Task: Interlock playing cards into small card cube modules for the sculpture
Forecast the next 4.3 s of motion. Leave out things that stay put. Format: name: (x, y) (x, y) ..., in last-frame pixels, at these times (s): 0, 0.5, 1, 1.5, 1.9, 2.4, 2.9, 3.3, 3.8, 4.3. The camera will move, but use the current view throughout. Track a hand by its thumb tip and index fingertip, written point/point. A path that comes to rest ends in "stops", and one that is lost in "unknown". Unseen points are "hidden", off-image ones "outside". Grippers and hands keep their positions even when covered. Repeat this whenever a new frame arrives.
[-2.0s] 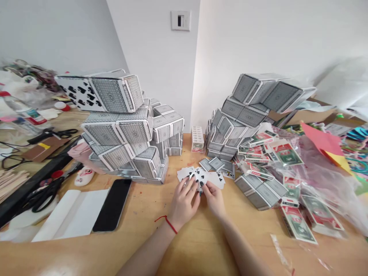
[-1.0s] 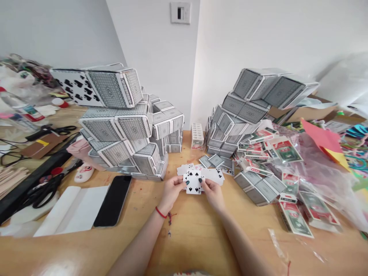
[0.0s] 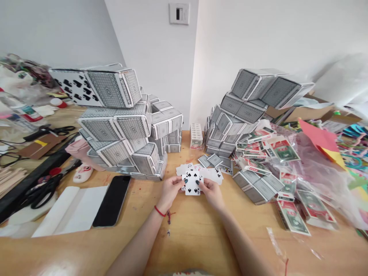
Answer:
left hand: (187, 182)/(187, 180) (186, 180)/(187, 179) (188, 183)/(191, 182) (190, 183)/(190, 181) (189, 182)/(187, 185) (184, 181)/(184, 189) (182, 183)/(184, 185) (187, 186)/(188, 189) (185, 187)/(187, 185) (182, 184)/(184, 184)
right hand: (198, 182)/(195, 185) (199, 182)/(197, 185) (200, 183)/(203, 191) (197, 184)/(197, 191) (195, 186)/(195, 189) (193, 187)/(191, 188) (195, 185)/(191, 188) (195, 186)/(194, 194) (195, 183)/(193, 188) (195, 187)/(189, 183)

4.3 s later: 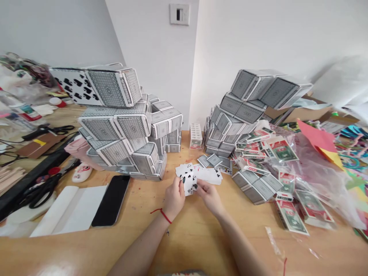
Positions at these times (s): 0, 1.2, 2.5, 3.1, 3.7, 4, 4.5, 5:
pair of spade playing cards: (189, 184) (186, 191) (192, 184) (191, 186) (192, 188) (192, 190) (194, 190) (191, 193)
left hand: (182, 184)/(184, 184) (194, 187)/(189, 185) (185, 182)/(184, 172) (184, 183)/(185, 173) (186, 183)/(187, 177) (187, 183)/(188, 182) (188, 183)/(188, 183) (186, 185)/(190, 186)
right hand: (194, 187)/(189, 183) (193, 193)/(193, 196) (198, 183)/(196, 174) (198, 183)/(196, 176) (198, 182)/(197, 180) (198, 183)/(196, 180) (199, 183)/(196, 180) (198, 182)/(194, 184)

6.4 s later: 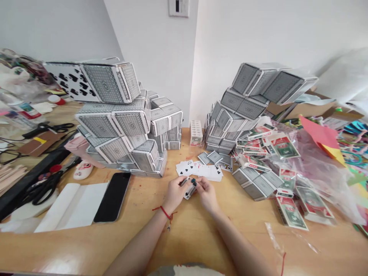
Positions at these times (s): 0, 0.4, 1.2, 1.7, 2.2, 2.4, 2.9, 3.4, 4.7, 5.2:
pair of spade playing cards: (190, 189) (191, 179) (187, 183) (189, 185) (190, 186) (190, 187) (186, 190) stops
left hand: (192, 181)/(190, 184) (189, 180)/(186, 180) (181, 175)/(184, 172) (185, 179)/(188, 175) (186, 180)/(189, 177) (186, 181)/(188, 179) (180, 184)/(183, 186) (186, 179)/(188, 181) (190, 181)/(192, 184) (185, 177)/(189, 180)
right hand: (195, 182)/(195, 184) (199, 178)/(198, 177) (192, 184)/(191, 182) (194, 181)/(194, 182) (194, 182)/(189, 179) (195, 183)/(190, 179) (195, 184)/(189, 181) (192, 184)/(188, 188) (191, 185)/(189, 191) (188, 190)/(183, 186)

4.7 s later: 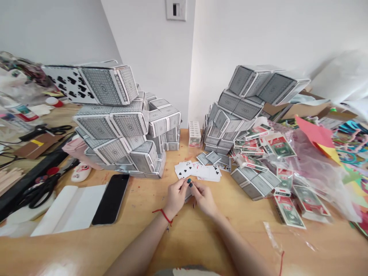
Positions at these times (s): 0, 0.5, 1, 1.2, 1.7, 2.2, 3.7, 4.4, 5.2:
pair of spade playing cards: (188, 191) (186, 190) (188, 182) (189, 181) (187, 182) (188, 185) (199, 177) (193, 183) (191, 184)
left hand: (188, 182)/(191, 185) (183, 178)/(187, 181) (186, 182)/(187, 172) (185, 183)/(186, 170) (183, 181)/(184, 169) (184, 181)/(186, 167) (189, 187)/(189, 185) (190, 192)/(189, 194) (189, 194)/(188, 195)
right hand: (190, 185)/(187, 192) (187, 191)/(182, 187) (192, 181)/(193, 180) (193, 183)/(192, 179) (194, 182)/(191, 181) (193, 186)/(188, 181) (206, 175)/(200, 172) (196, 180)/(191, 177) (194, 182)/(192, 178)

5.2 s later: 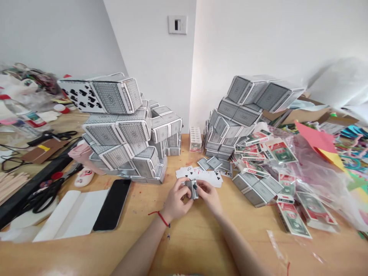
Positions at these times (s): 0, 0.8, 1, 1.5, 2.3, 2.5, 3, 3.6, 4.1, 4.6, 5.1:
pair of spade playing cards: (193, 189) (193, 189) (194, 188) (200, 186) (198, 188) (197, 189) (193, 186) (195, 189) stops
left hand: (190, 199)/(189, 200) (192, 198)/(192, 200) (192, 198)/(193, 197) (192, 196)/(194, 197) (192, 189)/(191, 191) (193, 191)/(190, 192) (193, 192)/(186, 190) (197, 201)/(190, 195) (196, 200)/(193, 198) (193, 196)/(193, 180) (193, 199)/(197, 181)
right hand: (195, 187)/(193, 183) (194, 188)/(195, 184) (194, 188)/(196, 183) (195, 188)/(200, 181) (193, 195)/(194, 179) (191, 198)/(193, 181) (194, 194)/(198, 177) (199, 193)/(198, 176) (200, 194)/(195, 177) (196, 189)/(196, 190) (197, 191)/(193, 193)

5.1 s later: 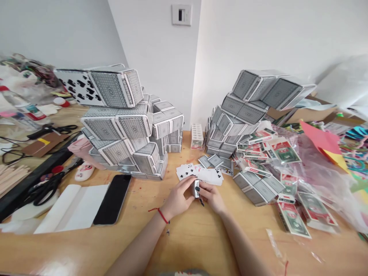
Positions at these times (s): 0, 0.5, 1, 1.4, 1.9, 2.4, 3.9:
pair of spade playing cards: (197, 189) (197, 188) (195, 187) (192, 185) (192, 188) (192, 193) (221, 164)
left hand: (193, 196)/(198, 178) (192, 194)/(198, 179) (193, 194)/(198, 179) (195, 192)/(194, 174) (188, 184)/(188, 188) (190, 184)/(188, 195) (186, 182)/(186, 173)
right hand: (197, 189)/(194, 190) (198, 186)/(199, 196) (195, 193)/(195, 196) (197, 187)/(195, 191) (192, 190)/(192, 192) (195, 188)/(196, 202) (216, 176)/(215, 173)

